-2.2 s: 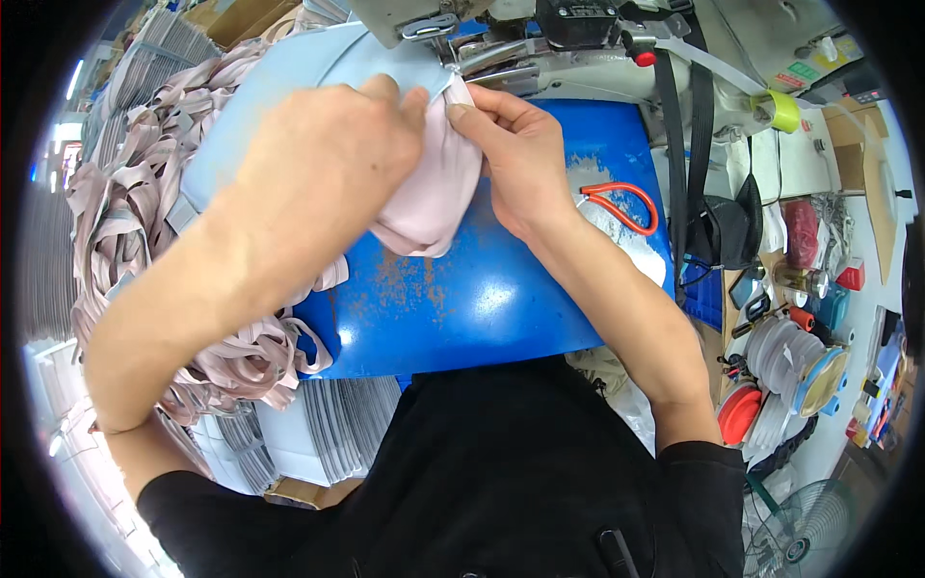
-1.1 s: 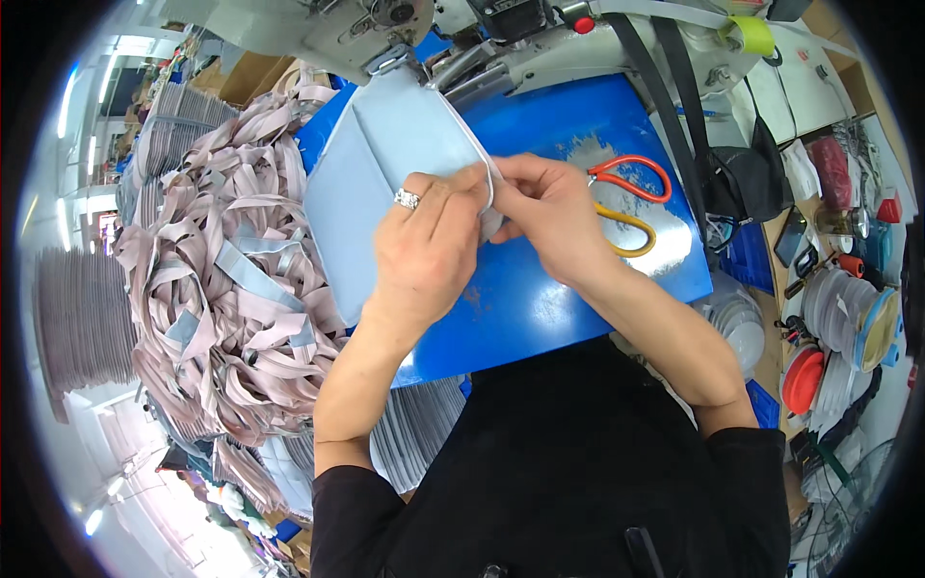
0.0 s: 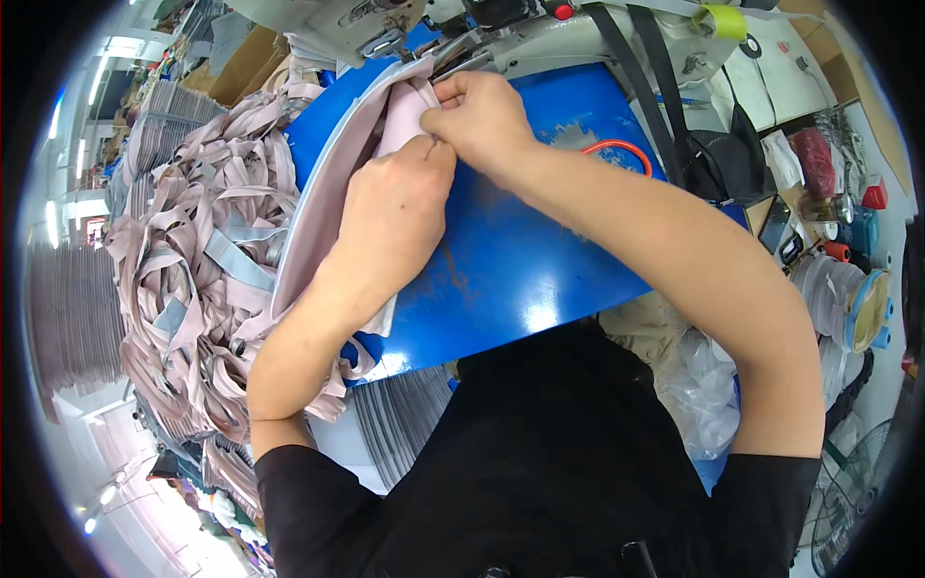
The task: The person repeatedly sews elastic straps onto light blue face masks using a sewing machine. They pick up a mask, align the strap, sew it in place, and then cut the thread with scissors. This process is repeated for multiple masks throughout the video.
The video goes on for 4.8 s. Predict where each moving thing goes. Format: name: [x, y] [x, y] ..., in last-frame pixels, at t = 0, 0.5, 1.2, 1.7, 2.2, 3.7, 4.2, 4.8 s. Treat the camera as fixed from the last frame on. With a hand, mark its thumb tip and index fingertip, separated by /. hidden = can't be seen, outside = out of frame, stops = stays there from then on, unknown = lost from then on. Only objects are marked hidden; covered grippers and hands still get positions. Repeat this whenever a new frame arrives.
light blue fabric pouch with pink lining: [347, 159] [369, 164] [386, 194] [350, 171] [415, 177] [349, 113] [357, 109] [279, 136]
left hand: [425, 187]/[447, 154] [320, 133]/[386, 88] [370, 145]/[405, 92] [440, 136]/[433, 108] [501, 274]/[513, 232] [333, 170]/[382, 107] [321, 163]/[385, 120] [385, 148]/[381, 128]
right hand: [430, 122]/[435, 101] [432, 116]/[423, 104] [427, 99]/[420, 96] [449, 136]/[443, 113] [526, 241]/[507, 217] [410, 107]/[424, 95] [432, 125]/[429, 111] [424, 97]/[425, 95]

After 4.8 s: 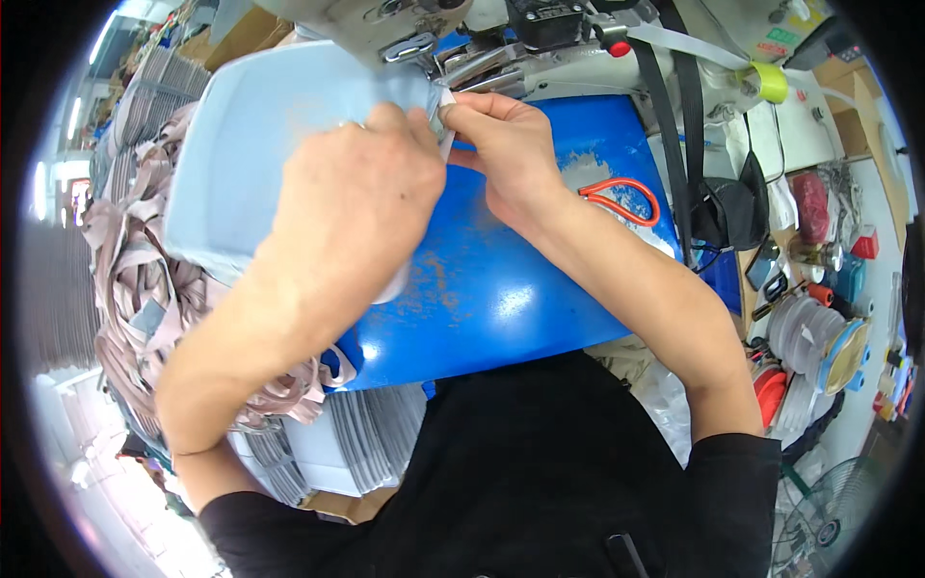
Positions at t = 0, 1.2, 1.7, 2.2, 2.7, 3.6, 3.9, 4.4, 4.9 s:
light blue fabric pouch with pink lining: [275, 137] [396, 181] [358, 170] [341, 160] [391, 109] [276, 122] [264, 153] [290, 189] [395, 241]
left hand: [395, 167]/[392, 142] [384, 196]/[402, 188] [460, 216]/[483, 194] [450, 211]/[466, 182] [395, 139]/[416, 87] [386, 129]/[411, 102] [399, 120]/[396, 105] [424, 126]/[415, 116] [457, 128]/[443, 112]
right hand: [441, 109]/[440, 106] [448, 173]/[448, 122] [477, 209]/[468, 169] [473, 185]/[458, 166] [438, 113]/[433, 106] [444, 112]/[443, 108] [436, 109]/[439, 114] [439, 107]/[438, 109] [462, 109]/[452, 111]

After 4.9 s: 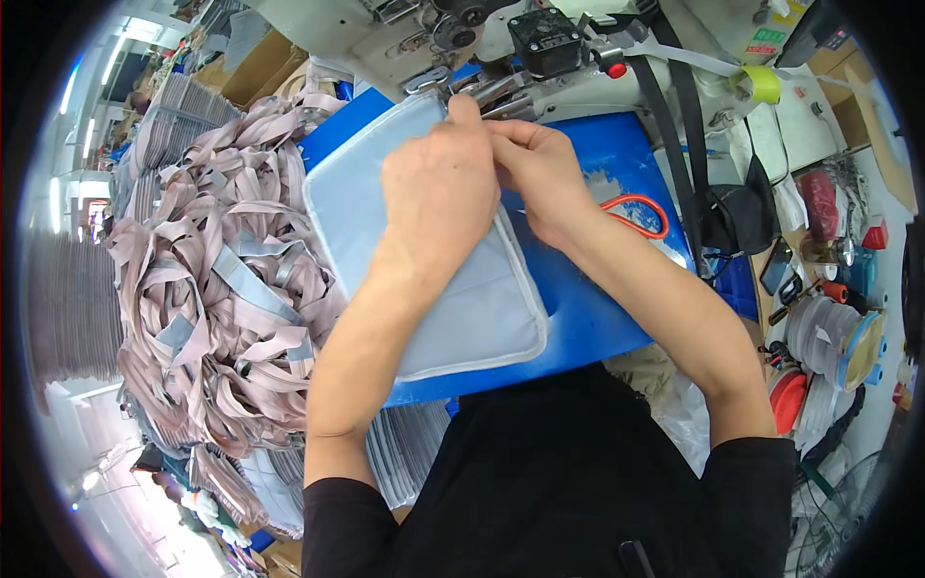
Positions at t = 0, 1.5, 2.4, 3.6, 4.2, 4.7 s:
light blue fabric pouch with pink lining: [419, 260] [409, 229] [381, 196] [352, 219] [386, 224] [374, 217]
red and yellow handled scissors: [624, 214] [624, 214] [624, 214] [624, 214] [587, 231] [525, 210]
left hand: [473, 153]/[460, 138] [313, 235]/[301, 207] [318, 234]/[300, 204] [334, 284]/[308, 269] [357, 274]/[333, 253] [343, 264]/[315, 243]
right hand: [477, 135]/[468, 137] [610, 72]/[585, 89] [485, 154]/[459, 141] unknown

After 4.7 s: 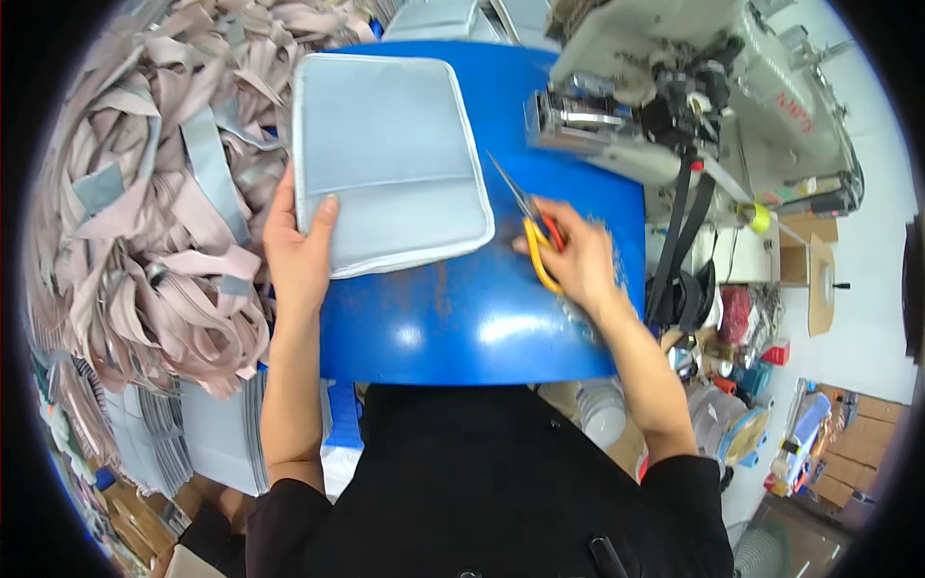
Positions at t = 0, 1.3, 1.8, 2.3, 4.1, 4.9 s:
red and yellow handled scissors: [535, 225] [552, 232] [556, 232] [555, 233] [564, 246] [564, 246]
pink zipper strap loop: hidden hidden hidden hidden [440, 263] [512, 255]
right hand: [518, 245]/[539, 203] [565, 268]/[569, 240] [566, 267]/[570, 243] [531, 250]/[547, 199] [499, 310]/[484, 263] [509, 293]/[507, 285]

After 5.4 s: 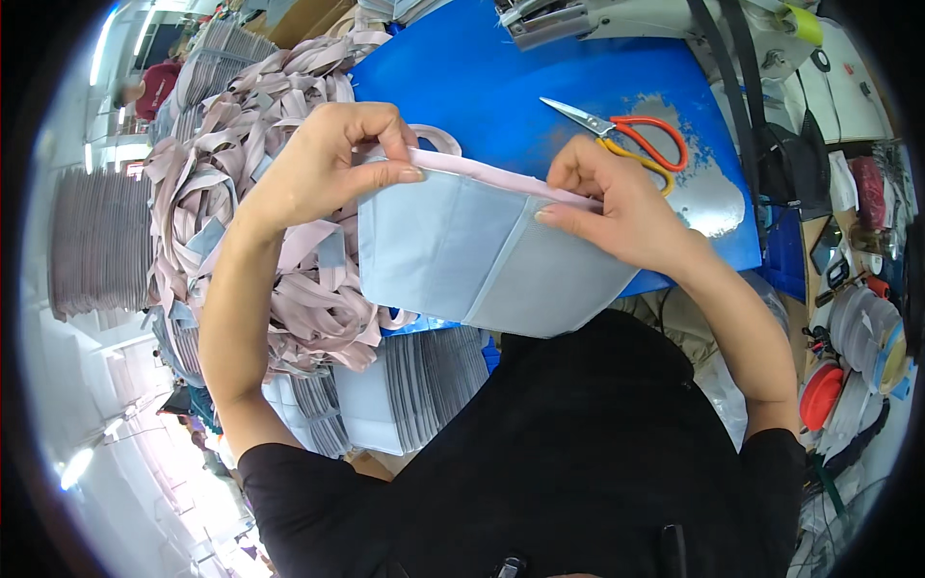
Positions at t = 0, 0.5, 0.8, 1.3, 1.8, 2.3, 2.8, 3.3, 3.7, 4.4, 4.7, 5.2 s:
pink zipper strap loop: [477, 171] [460, 173] [461, 175] [464, 124] hidden hidden hidden hidden [550, 125] [524, 93] [520, 84] [535, 57]
light blue panel with mesh pocket: [491, 253] [490, 254] [488, 256] [483, 213] [464, 148] [471, 131] [449, 122] [469, 110] [463, 77] [440, 20] [375, 17] [512, 108]
left hand: [415, 183]/[393, 170] [414, 193]/[391, 176] [414, 196]/[394, 179] [420, 117]/[420, 100] [453, 23]/[458, 16] [441, 12]/outside [439, 1]/outside [459, 41]/outside [433, 165]/[490, 92] [401, 55]/[472, 24] [428, 57]/[477, 24] [534, 100]/[519, 47]
right hand: [548, 210]/[559, 205] [548, 218]/[548, 207] [544, 222]/[531, 207] [533, 176]/[526, 173] [521, 90]/[506, 84] [526, 59]/[513, 56] [521, 38]/[515, 47] [526, 35]/[515, 45] [551, 103]/[536, 92] [513, 52]/[505, 52] [513, 49]/[504, 51] [522, 60]/[506, 53]

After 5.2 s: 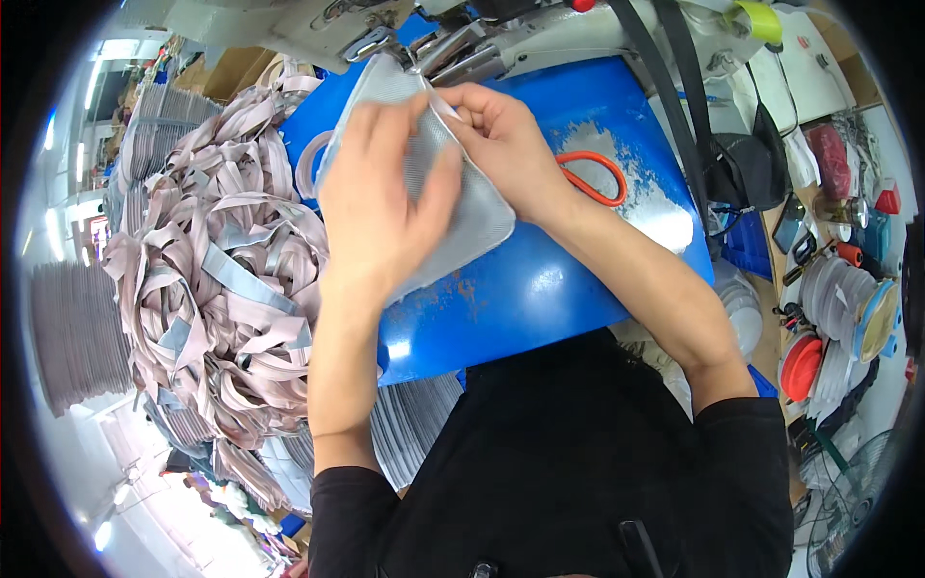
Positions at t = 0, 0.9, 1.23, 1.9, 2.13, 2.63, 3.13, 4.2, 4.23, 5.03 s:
pink zipper strap loop: [445, 113] [448, 174] [429, 147] [475, 260] [450, 120] [474, 150] [419, 184] [478, 152] [483, 162] [457, 192]
light blue panel with mesh pocket: [426, 181] [347, 126] [329, 100] [443, 270] [434, 192] [386, 181] [339, 110] [373, 167] [377, 169] [378, 152]
left hand: [446, 170]/[422, 115] [320, 189]/[395, 129] [308, 154]/[369, 96] [433, 135]/[420, 103] [474, 267]/[467, 204] [387, 285]/[450, 221] [316, 171]/[391, 114] [460, 199]/[450, 126] [467, 222]/[458, 142] [406, 208]/[406, 160]
right hand: [430, 121]/[414, 113] [431, 127]/[416, 105] [423, 113]/[413, 105] [421, 116]/[409, 107] [434, 126]/[416, 111] [457, 154]/[435, 141] [429, 114]/[417, 103] [478, 170]/[465, 142] [489, 181]/[474, 150] [467, 132]/[461, 97]

